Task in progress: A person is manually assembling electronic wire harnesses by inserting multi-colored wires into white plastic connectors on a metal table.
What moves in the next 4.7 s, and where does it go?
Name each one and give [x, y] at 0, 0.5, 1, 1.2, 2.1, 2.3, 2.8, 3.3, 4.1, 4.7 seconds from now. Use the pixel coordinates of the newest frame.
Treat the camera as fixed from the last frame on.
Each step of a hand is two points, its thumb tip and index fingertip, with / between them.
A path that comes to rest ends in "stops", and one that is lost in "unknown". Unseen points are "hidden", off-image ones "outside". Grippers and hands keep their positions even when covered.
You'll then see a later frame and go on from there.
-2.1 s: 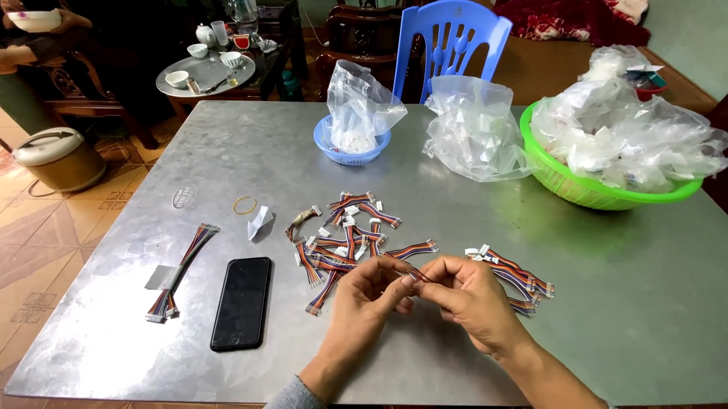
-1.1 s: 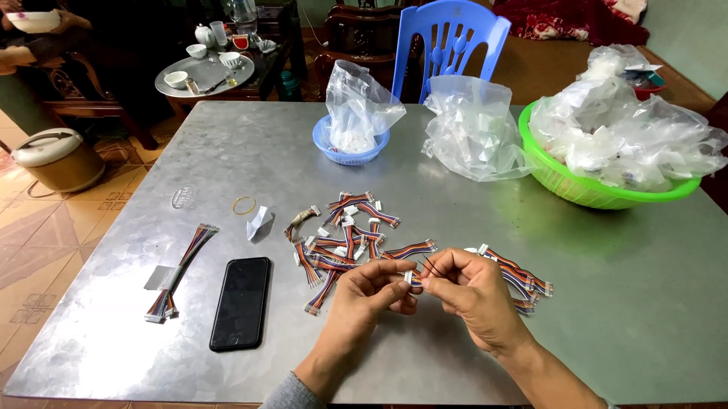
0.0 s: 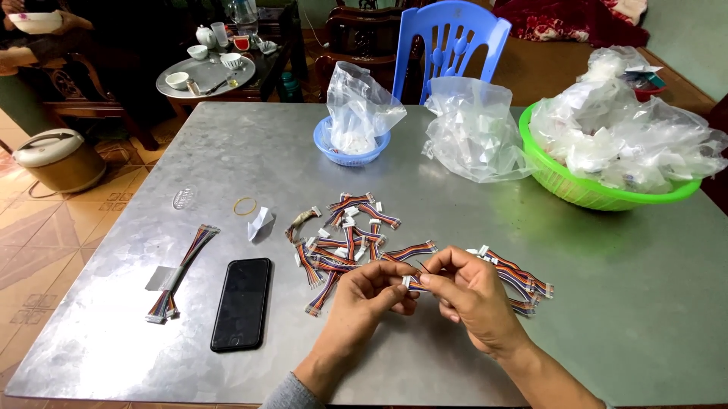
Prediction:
right hand: [422, 279]/[428, 280] [424, 282]/[429, 286] [425, 285]/[437, 294] [423, 287]/[438, 296] [419, 278]/[423, 280] [419, 282]/[423, 288] [426, 288]/[435, 294] [424, 287]/[436, 295] [425, 288]/[435, 296] [417, 288]/[426, 292]

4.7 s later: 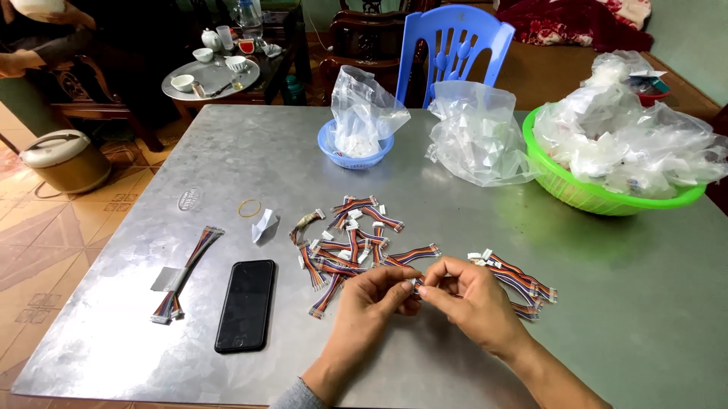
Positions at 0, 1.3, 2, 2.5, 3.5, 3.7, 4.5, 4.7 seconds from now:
orange and blue wire harness: hidden hidden hidden hidden [378, 257] [378, 257] [390, 253] [395, 245]
multicolored ribbon wire: hidden [435, 280] [426, 279] [407, 318] stops
striped ribbon wire harness: [325, 297] [312, 291] [293, 293] stops
left hand: [412, 284]/[420, 278] [376, 283]/[381, 273] [356, 272]/[373, 264] [348, 281]/[369, 261] [341, 281]/[362, 257] [343, 279]/[363, 256] [362, 264]/[367, 262] [350, 266]/[359, 251]
right hand: [420, 291]/[429, 296] [424, 298]/[421, 265] [429, 287]/[422, 270] [394, 256]/[394, 260] [392, 246]/[388, 248] [395, 264]/[397, 237] [403, 251]/[393, 259] [407, 250]/[394, 249]

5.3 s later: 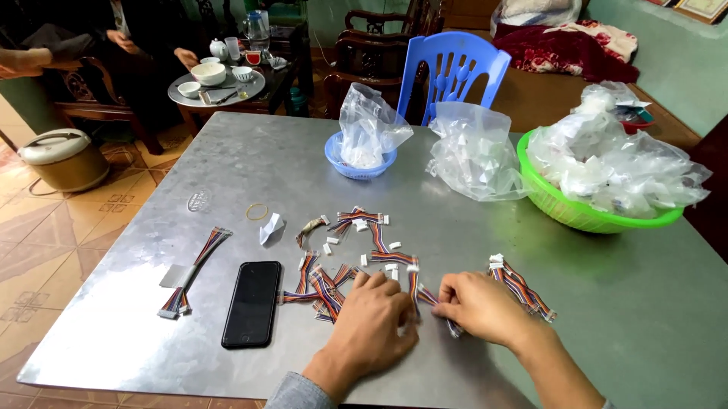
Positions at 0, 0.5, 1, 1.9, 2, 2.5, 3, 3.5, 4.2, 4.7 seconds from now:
multicolored ribbon wire with loose ends: hidden hidden hidden [435, 262] [425, 265] [425, 261] [431, 282] [429, 289] stops
multicolored ribbon wire: [437, 307] [421, 282] [424, 298] [436, 306] [420, 311] [399, 303] hidden hidden hidden hidden
left hand: [411, 326]/[401, 327] [375, 296]/[364, 311] [403, 305]/[397, 304] [368, 298]/[378, 287] [367, 295]/[377, 280] [407, 302]/[396, 291] [422, 309]/[415, 313] [431, 322]/[413, 310] [421, 308]/[419, 320] [422, 313]/[418, 321]
right hand: [435, 311]/[449, 311] [417, 287]/[410, 268] [421, 302]/[414, 298] [444, 270]/[438, 284] [429, 274]/[422, 283] [433, 273]/[420, 272] [426, 283]/[425, 294] [421, 292]/[433, 302] [415, 303]/[418, 308] [418, 294]/[429, 302]

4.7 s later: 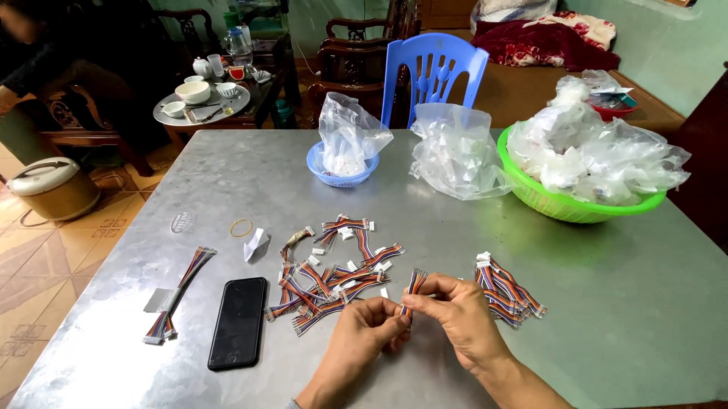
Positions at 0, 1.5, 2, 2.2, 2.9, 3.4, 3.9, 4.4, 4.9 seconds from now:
multicolored ribbon wire with loose ends: [412, 295] [420, 292] [455, 274] [493, 252] [430, 279] [410, 288] stops
left hand: [407, 317]/[404, 326] [404, 307]/[408, 317] [369, 310]/[368, 300] [385, 310]/[388, 286] [374, 290]/[380, 283] [375, 286]/[383, 278] [381, 286]/[384, 276] [382, 287]/[389, 277] [386, 289]/[391, 278]
right hand: [403, 299]/[414, 306] [409, 286]/[412, 287] [439, 267]/[441, 268] [479, 251]/[482, 253] [415, 282]/[417, 281] [399, 296]/[393, 295] [403, 295]/[397, 299] stops

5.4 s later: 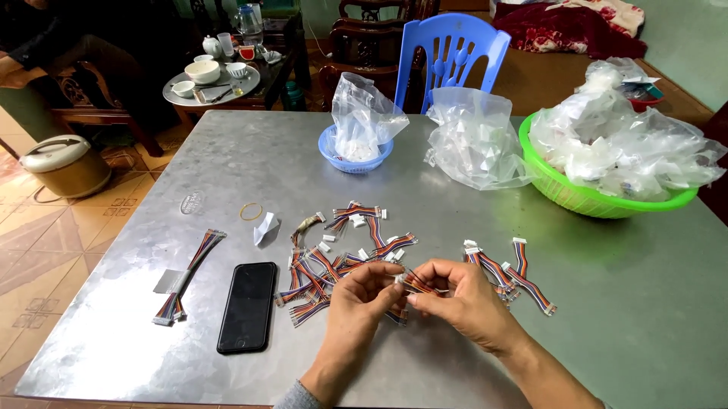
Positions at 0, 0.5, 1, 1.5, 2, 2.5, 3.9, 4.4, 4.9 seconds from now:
right hand: [412, 298]/[410, 296] [411, 287]/[414, 294] [418, 284]/[421, 286] [420, 291]/[428, 292] [414, 292]/[416, 293] [414, 292]/[418, 289] [417, 290]/[423, 294] stops

